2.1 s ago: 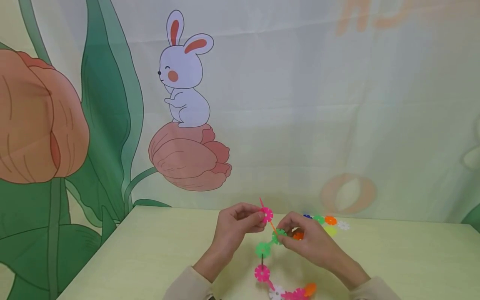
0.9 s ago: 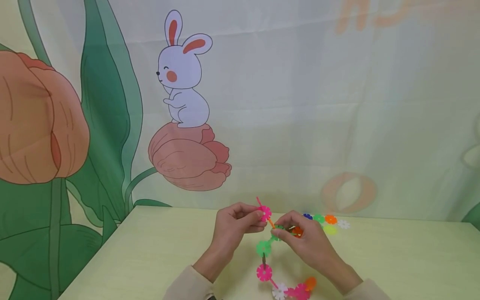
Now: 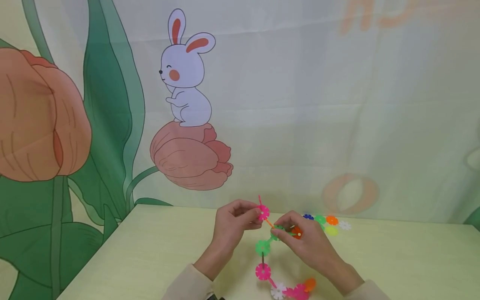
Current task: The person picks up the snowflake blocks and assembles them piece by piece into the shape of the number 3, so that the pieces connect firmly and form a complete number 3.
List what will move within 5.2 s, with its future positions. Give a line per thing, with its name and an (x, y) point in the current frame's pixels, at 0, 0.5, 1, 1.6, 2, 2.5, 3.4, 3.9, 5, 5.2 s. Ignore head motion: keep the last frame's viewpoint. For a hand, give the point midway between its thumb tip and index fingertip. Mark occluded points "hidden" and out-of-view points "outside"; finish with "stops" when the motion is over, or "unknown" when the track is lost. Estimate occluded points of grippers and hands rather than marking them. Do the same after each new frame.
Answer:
multicolored snowflake block assembly: (275, 235) (275, 236) (276, 234) (274, 234) (274, 233) (277, 235) (279, 241) (279, 242) (283, 250) (283, 251)
green snowflake block: hidden hidden hidden hidden hidden hidden (317, 226) (321, 229) (287, 207) (287, 207)
left hand: (259, 204) (259, 204) (261, 206) (262, 206) (261, 204) (263, 206) (266, 211) (266, 212) (273, 218) (273, 219)
right hand: (272, 225) (272, 225) (273, 223) (271, 224) (270, 224) (289, 207) (307, 221) (310, 223) (287, 200) (286, 200)

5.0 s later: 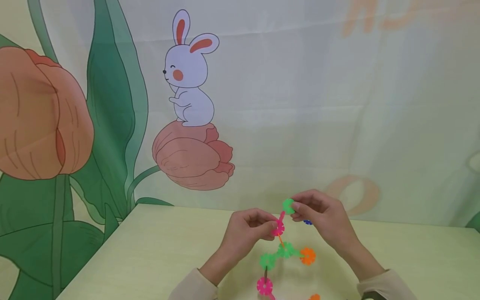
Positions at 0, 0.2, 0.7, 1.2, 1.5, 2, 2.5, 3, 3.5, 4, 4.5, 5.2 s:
multicolored snowflake block assembly: (285, 249) (285, 251) (284, 251) (284, 252) (283, 252) (289, 254) (290, 260) (288, 250) (289, 255) stops
green snowflake block: (289, 207) (288, 207) (288, 206) (286, 209) (284, 210) (282, 210) (273, 217) (267, 212) (267, 212) (267, 214) stops
left hand: (274, 218) (275, 218) (274, 218) (274, 219) (273, 219) (274, 217) (269, 213) (262, 208) stops
right hand: (289, 200) (288, 199) (288, 200) (285, 203) (284, 205) (280, 206) (271, 209) (297, 197) (308, 209) (301, 214) (299, 219) (297, 214)

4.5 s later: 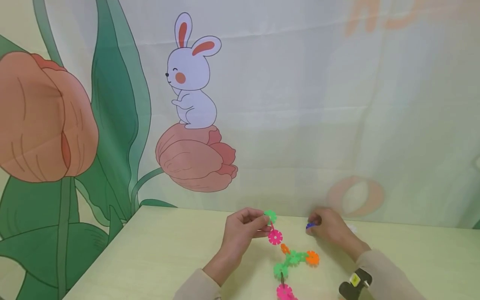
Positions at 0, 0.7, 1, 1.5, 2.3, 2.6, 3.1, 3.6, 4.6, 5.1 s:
green snowflake block: (270, 217) (271, 219) (276, 222) (281, 224) (280, 228) (280, 230) (279, 230) (281, 228) (281, 231) (278, 228)
blue snowflake block: (310, 226) (304, 222) (289, 217) (291, 218) (287, 222) (287, 223) (285, 224) (286, 222) (284, 220) (279, 218)
left hand: (266, 212) (267, 214) (271, 216) (275, 218) (274, 220) (274, 222) (275, 223) (275, 219) (276, 221) (273, 218)
right hand: (302, 221) (301, 216) (289, 211) (289, 212) (286, 216) (286, 217) (284, 218) (285, 215) (289, 207) (317, 200)

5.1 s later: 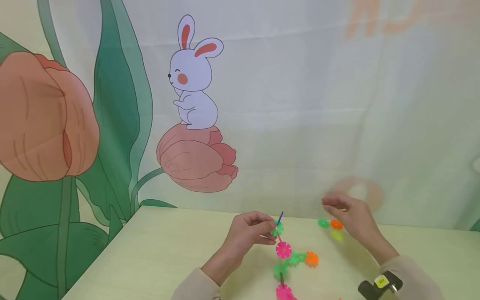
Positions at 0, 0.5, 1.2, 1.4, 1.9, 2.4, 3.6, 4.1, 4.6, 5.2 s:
multicolored snowflake block assembly: (293, 259) (292, 259) (289, 263) (291, 256) (289, 244) (290, 242) (291, 237) stops
green snowflake block: (277, 228) (269, 222) (267, 223) (264, 218) (259, 209) (260, 209) (267, 201) stops
blue snowflake block: (280, 217) (271, 211) (268, 212) (264, 207) (259, 198) (261, 199) (273, 192) stops
left hand: (273, 218) (265, 212) (263, 213) (259, 208) (256, 201) (257, 202) (264, 208) stops
right hand: (316, 201) (294, 234) (286, 253) (289, 246) (286, 235) (288, 233) (289, 228) stops

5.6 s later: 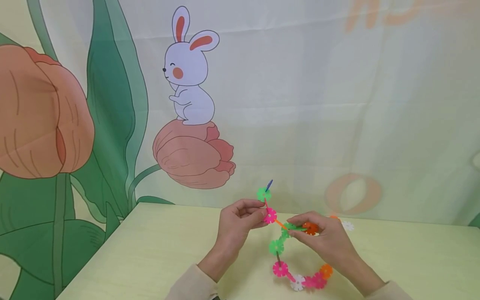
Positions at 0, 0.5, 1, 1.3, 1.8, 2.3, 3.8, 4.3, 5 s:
multicolored snowflake block assembly: (286, 231) (285, 231) (284, 231) (284, 231) (284, 233) (283, 240) (286, 256) (287, 255) (290, 257)
green snowflake block: (264, 195) (265, 194) (262, 192) (266, 195) (268, 197) (266, 205) (269, 221) (272, 219) (274, 220)
blue snowflake block: (269, 185) (272, 185) (269, 183) (274, 186) (276, 189) (274, 198) (276, 214) (279, 213) (282, 214)
yellow snowflake block: hidden hidden hidden hidden hidden (337, 231) (337, 231) (336, 231) (307, 211)
left hand: (264, 204) (265, 204) (261, 202) (265, 205) (264, 206) (263, 204) (266, 216) (268, 215) (271, 216)
right hand: (285, 222) (283, 224) (282, 224) (282, 224) (281, 225) (280, 231) (324, 215) (327, 225) (305, 202)

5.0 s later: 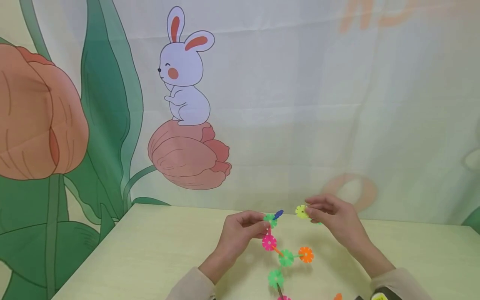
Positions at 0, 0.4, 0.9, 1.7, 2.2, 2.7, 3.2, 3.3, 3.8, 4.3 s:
multicolored snowflake block assembly: (286, 257) (288, 259) (288, 261) (289, 263) (298, 267) (297, 273) stops
green snowflake block: (270, 221) (273, 222) (274, 223) (273, 224) (272, 232) (266, 241) stops
blue snowflake block: (278, 214) (281, 215) (282, 217) (281, 218) (278, 223) (270, 232) stops
yellow snowflake block: (302, 212) (294, 208) (289, 210) (287, 211) (282, 214) (274, 220) stops
right hand: (301, 202) (294, 202) (290, 204) (287, 206) (282, 209) (274, 215) (313, 195) (319, 196) (318, 207) (309, 216)

